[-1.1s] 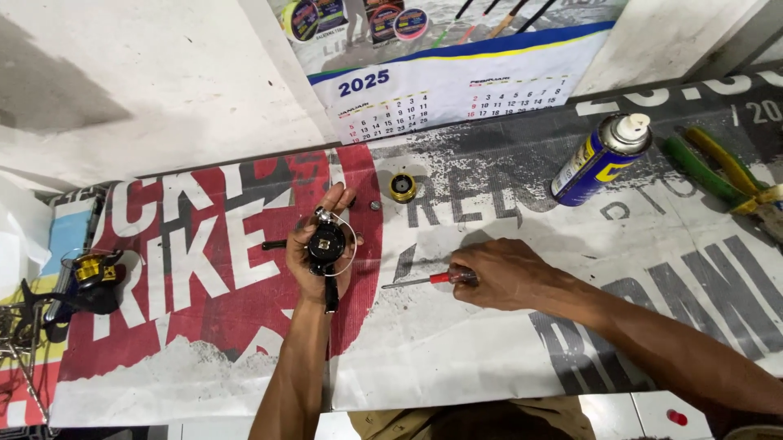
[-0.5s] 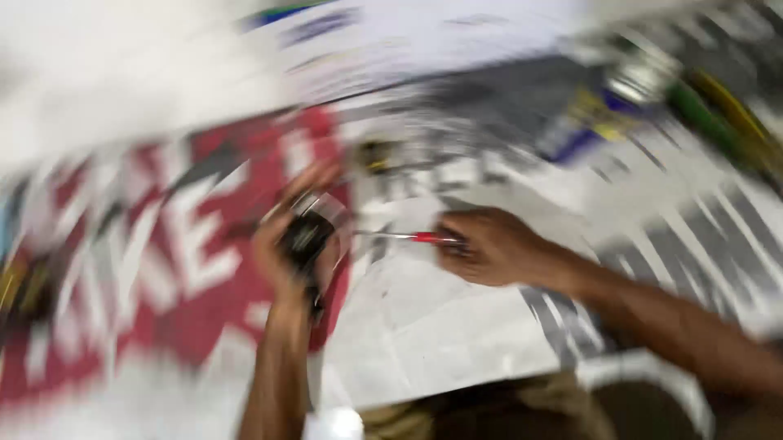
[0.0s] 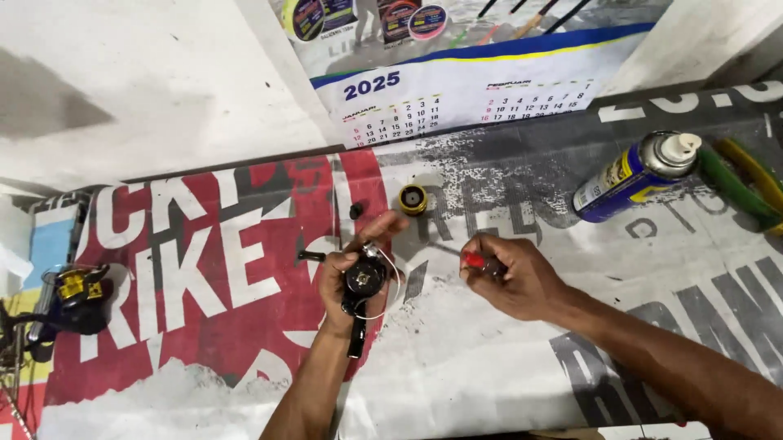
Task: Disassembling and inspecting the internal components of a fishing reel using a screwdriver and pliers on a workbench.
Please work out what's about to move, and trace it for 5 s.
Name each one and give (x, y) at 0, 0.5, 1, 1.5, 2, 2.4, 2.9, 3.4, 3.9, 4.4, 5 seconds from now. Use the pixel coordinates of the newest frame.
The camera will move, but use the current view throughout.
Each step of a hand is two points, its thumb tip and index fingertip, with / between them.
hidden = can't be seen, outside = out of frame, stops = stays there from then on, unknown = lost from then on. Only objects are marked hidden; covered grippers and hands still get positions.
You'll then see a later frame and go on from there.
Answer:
black spinning fishing reel: (363, 280) (374, 285) (365, 283) (339, 276) (347, 275) (351, 277) (353, 280) (353, 279) (352, 277) (361, 282) (353, 278)
red-handled screwdriver: (467, 258) (414, 220) (415, 216) (441, 225) (413, 224) stops
left hand: (345, 263)/(386, 211) (360, 270)/(395, 222) (351, 264)/(390, 218) (324, 260)/(362, 205) (327, 265)/(355, 207) (333, 268)/(361, 209) (337, 269)/(364, 209) (336, 267)/(364, 209) (335, 267)/(365, 210) (346, 270)/(369, 209) (334, 266)/(362, 208)
right hand: (468, 273)/(465, 272) (419, 234)/(418, 227) (414, 228)/(416, 204) (457, 247)/(441, 216) (415, 229)/(400, 215) (414, 233)/(392, 212) stops

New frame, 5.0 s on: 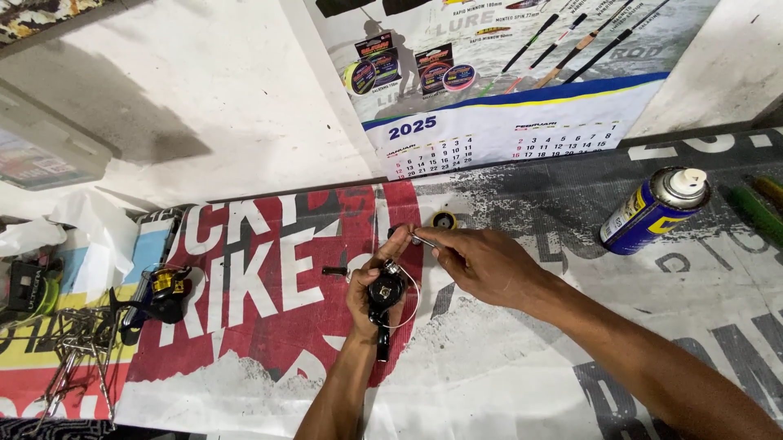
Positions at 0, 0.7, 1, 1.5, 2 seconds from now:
left hand: (370, 278)/(397, 231) (375, 280)/(399, 229) (378, 282)/(400, 231) (377, 282)/(393, 226) (370, 273)/(377, 218)

